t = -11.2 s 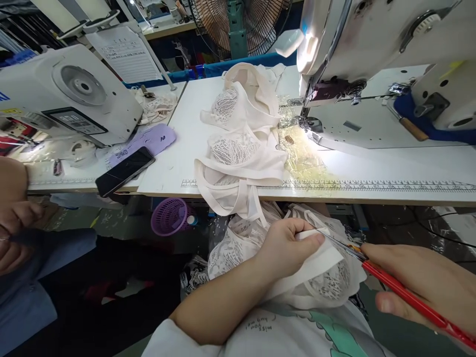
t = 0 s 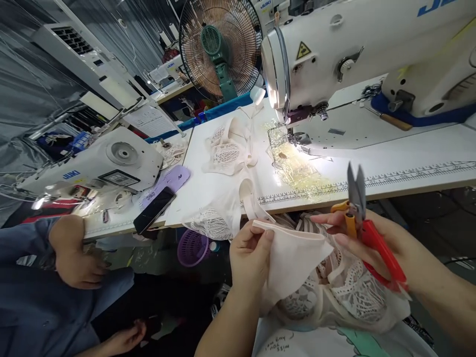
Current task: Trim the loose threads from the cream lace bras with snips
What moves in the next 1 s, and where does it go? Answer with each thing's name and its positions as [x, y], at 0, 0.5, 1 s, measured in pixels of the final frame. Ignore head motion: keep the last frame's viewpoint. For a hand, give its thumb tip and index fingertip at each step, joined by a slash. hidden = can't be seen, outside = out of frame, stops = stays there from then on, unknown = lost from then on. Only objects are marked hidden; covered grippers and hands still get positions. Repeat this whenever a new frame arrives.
red and orange handled scissors: [359, 220] [355, 229] [381, 236]
cream lace bra: [305, 273] [306, 281] [318, 275]
left hand: [274, 230]/[271, 237] [280, 242]/[280, 250] [285, 240]/[283, 243]
right hand: [332, 237]/[326, 230] [317, 242]/[321, 230] [342, 246]/[341, 240]

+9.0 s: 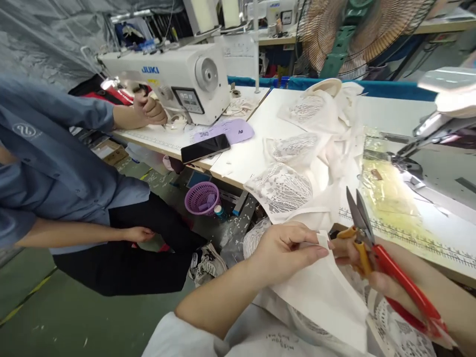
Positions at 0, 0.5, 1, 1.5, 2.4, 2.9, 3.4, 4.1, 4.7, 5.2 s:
red and orange handled scissors: [372, 246] [428, 312] [433, 308] [429, 305] outside outside outside hidden hidden outside
cream lace bra: [331, 297] [367, 309] [378, 318] [385, 328] [435, 352] [426, 342] [416, 341] outside [425, 336] [413, 318]
left hand: [333, 253]/[330, 256] [368, 268]/[350, 239] [387, 286]/[366, 290] [382, 287]/[364, 289] [426, 282]/[392, 288] [400, 273]/[370, 273] [467, 324]/[427, 314] unknown
right hand: [351, 277]/[351, 274] [390, 296]/[395, 307] [389, 300]/[391, 298] [395, 294]/[396, 299] [455, 340]/[423, 308] [471, 321]/[452, 315] [450, 316]/[437, 303] unknown

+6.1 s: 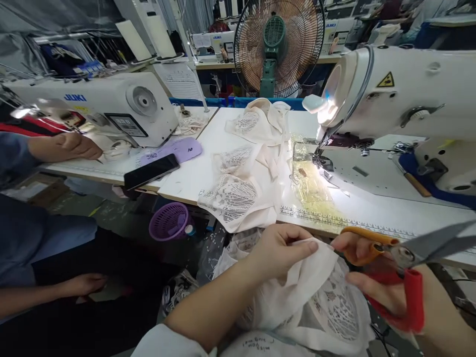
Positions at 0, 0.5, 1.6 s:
red and orange handled scissors: [405, 260] [390, 269] [368, 295]
cream lace bra: [312, 288] [300, 294] [294, 319]
left hand: [324, 246]/[316, 253] [312, 246]/[304, 250] [313, 270]/[301, 265]
right hand: [344, 270]/[359, 264] [323, 266]/[341, 268] [323, 286]/[325, 281]

